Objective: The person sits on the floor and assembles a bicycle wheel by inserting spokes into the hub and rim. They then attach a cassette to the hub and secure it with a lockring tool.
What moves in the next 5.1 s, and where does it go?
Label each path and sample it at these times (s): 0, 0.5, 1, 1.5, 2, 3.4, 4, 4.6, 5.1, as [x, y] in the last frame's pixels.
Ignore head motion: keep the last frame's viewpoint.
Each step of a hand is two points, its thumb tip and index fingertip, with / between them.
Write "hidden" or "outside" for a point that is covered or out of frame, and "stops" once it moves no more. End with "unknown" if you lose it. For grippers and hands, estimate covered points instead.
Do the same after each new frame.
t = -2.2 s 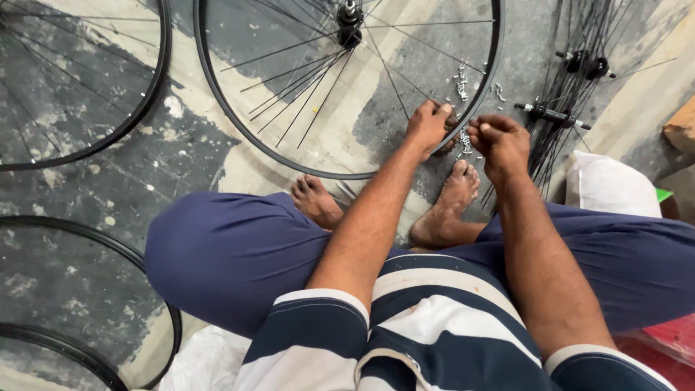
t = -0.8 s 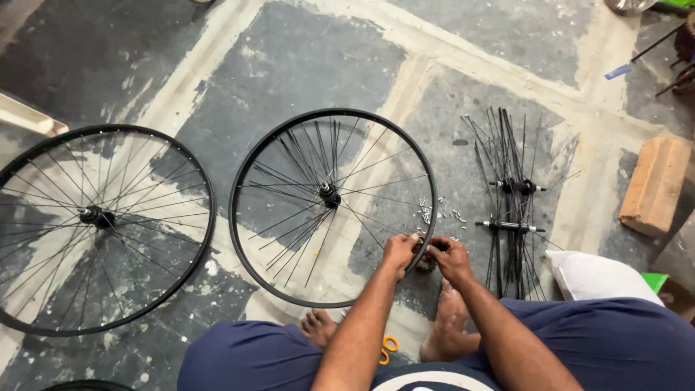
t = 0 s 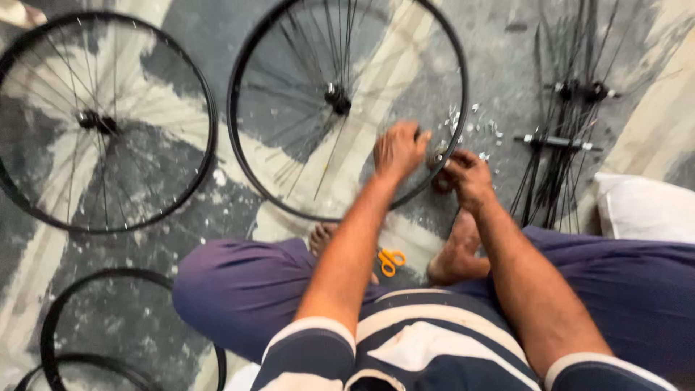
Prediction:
partly laced black bicycle wheel: [343, 102] [328, 110] [340, 114] [341, 116] [338, 113] [352, 115] [330, 121] [333, 114] [334, 122]
left hand: [427, 135]/[416, 137] [425, 153]/[425, 148] [442, 162]/[442, 153] [443, 159]/[442, 155] [441, 158]/[436, 162] [247, 89]/[243, 83] [393, 68]/[401, 63] [433, 154]/[428, 151] [433, 160]/[428, 159]
right hand: [444, 162]/[444, 153] [443, 157]/[446, 148] [454, 156]/[456, 154] [452, 160]/[452, 155] [453, 159]/[453, 154] [463, 147]/[452, 164] [468, 147]/[438, 160] [465, 141]/[436, 155] [461, 146]/[434, 162]

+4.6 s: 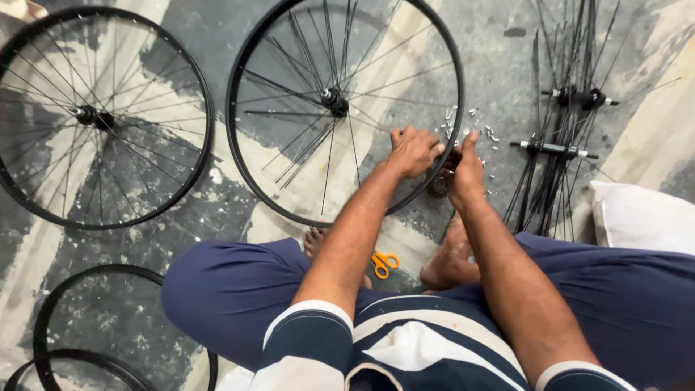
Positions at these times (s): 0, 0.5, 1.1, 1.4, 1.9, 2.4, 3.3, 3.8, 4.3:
partly laced black bicycle wheel: [341, 105] [342, 113] [345, 110] [345, 109] [346, 109] [348, 105] [330, 96] [331, 99] [328, 113]
left hand: [441, 149]/[437, 146] [441, 155]/[436, 154] [440, 152]/[435, 148] [441, 152]/[438, 148] [416, 127]/[394, 129] [422, 174]/[423, 176] [432, 141]/[427, 137] [434, 143]/[429, 139] [428, 155]/[423, 152]
right hand: [476, 136]/[445, 150] [471, 141]/[443, 157] [474, 137]/[443, 152] [475, 138]/[444, 152] [459, 141]/[443, 155] [457, 134]/[454, 144] [467, 149]/[471, 147] [445, 152]/[457, 147] [440, 162]/[449, 159]

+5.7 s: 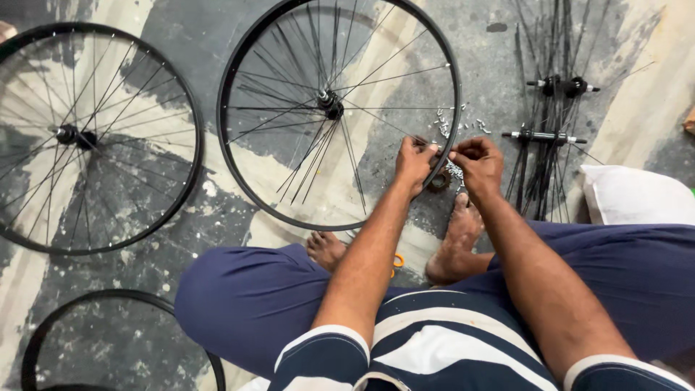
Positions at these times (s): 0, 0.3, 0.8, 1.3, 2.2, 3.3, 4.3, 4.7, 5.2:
partly laced black bicycle wheel: [335, 109] [332, 109] [333, 110] [338, 108] [345, 118] [338, 102] [344, 103] stops
left hand: [434, 145]/[426, 140] [431, 144]/[423, 141] [431, 148]/[423, 144] [426, 144]/[416, 145] [445, 158]/[440, 155] [442, 148]/[442, 141] [450, 141]/[447, 133] [448, 142]/[446, 137] [449, 135]/[445, 135]
right hand: [452, 153]/[462, 146] [445, 157]/[455, 150] [444, 158]/[452, 153] [446, 160]/[447, 152] [452, 164]/[451, 157] [453, 151]/[451, 146] [429, 175]/[448, 134] [429, 172]/[449, 133] [434, 170]/[457, 133]

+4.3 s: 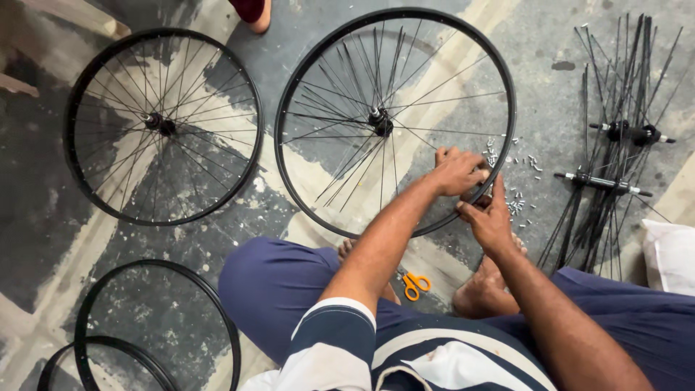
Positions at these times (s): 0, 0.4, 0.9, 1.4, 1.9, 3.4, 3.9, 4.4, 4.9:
left hand: [486, 175]/[484, 168] [483, 176]/[482, 171] [486, 170]/[482, 169] [489, 174]/[493, 163] [380, 104]/[381, 109] [359, 124]/[355, 124] [364, 137]/[360, 137] [355, 149]/[350, 146] [398, 163]/[399, 168]
right hand: [459, 205]/[484, 168] [459, 202]/[485, 167] [465, 201]/[494, 169] [473, 197]/[495, 166] [459, 180]/[500, 155] [408, 235]/[406, 205] [409, 235]/[406, 205] [411, 234]/[408, 205] [414, 230]/[410, 207]

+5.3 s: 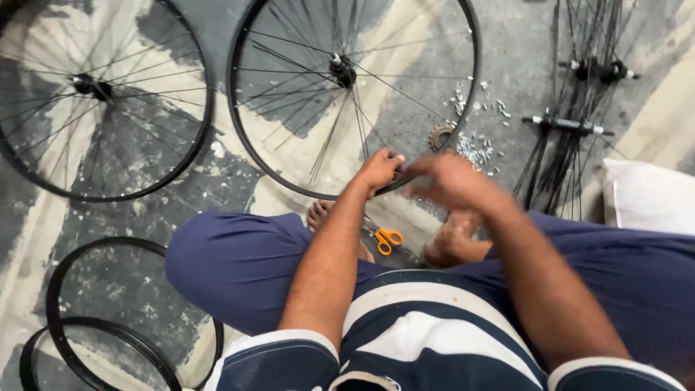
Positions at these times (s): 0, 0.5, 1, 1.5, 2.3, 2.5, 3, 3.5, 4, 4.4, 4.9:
partly laced black bicycle wheel: [349, 74] [348, 78] [342, 75] [340, 76] [346, 83] [346, 83] [347, 84] [345, 81] [342, 83] [336, 82] [337, 90]
left hand: [402, 157]/[398, 159] [435, 136]/[437, 139] [432, 132]/[432, 134] [433, 132]/[435, 135] [448, 129]/[452, 134] [449, 128]/[452, 132] [450, 128]/[453, 133] [447, 126]/[451, 135] [444, 129]/[447, 137] [427, 125]/[422, 121] [440, 139]/[442, 129]
right hand: [412, 192]/[411, 175] [472, 163]/[467, 133] [475, 146]/[477, 138] [506, 119]/[507, 116] [480, 138]/[483, 137] [486, 143]/[496, 146] [472, 136]/[473, 138] [460, 145]/[463, 139] [456, 146]/[458, 141] [450, 150]/[452, 142] [451, 147]/[453, 138]

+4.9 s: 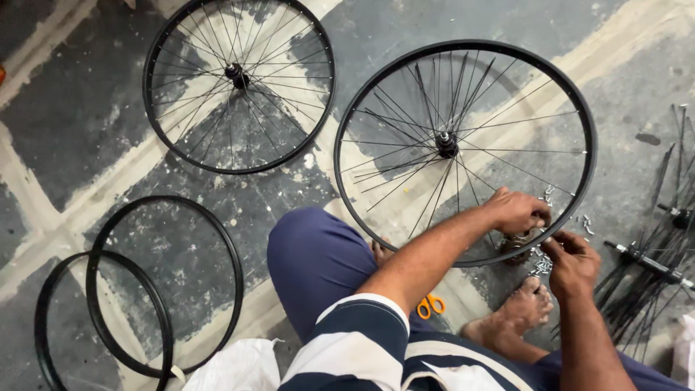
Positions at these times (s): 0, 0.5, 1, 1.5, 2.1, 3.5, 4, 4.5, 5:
partly laced black bicycle wheel: [455, 149] [461, 150] [460, 150] [459, 153] [457, 143] [457, 143] [453, 146] [475, 155] [480, 150]
left hand: [541, 229]/[544, 221] [543, 233]/[548, 230] [542, 229]/[547, 229] [543, 232]/[545, 227] [544, 222]/[542, 221] [547, 225]/[544, 220] [538, 226]/[534, 222] [499, 83]/[487, 84] [396, 87]/[385, 85]
right hand: [547, 241]/[552, 234] [552, 243]/[554, 237] [550, 237]/[553, 231] [548, 237]/[552, 232] [547, 233]/[556, 228] [565, 232]/[570, 224] [548, 231]/[546, 227] [585, 229]/[569, 234] [588, 230]/[567, 239]

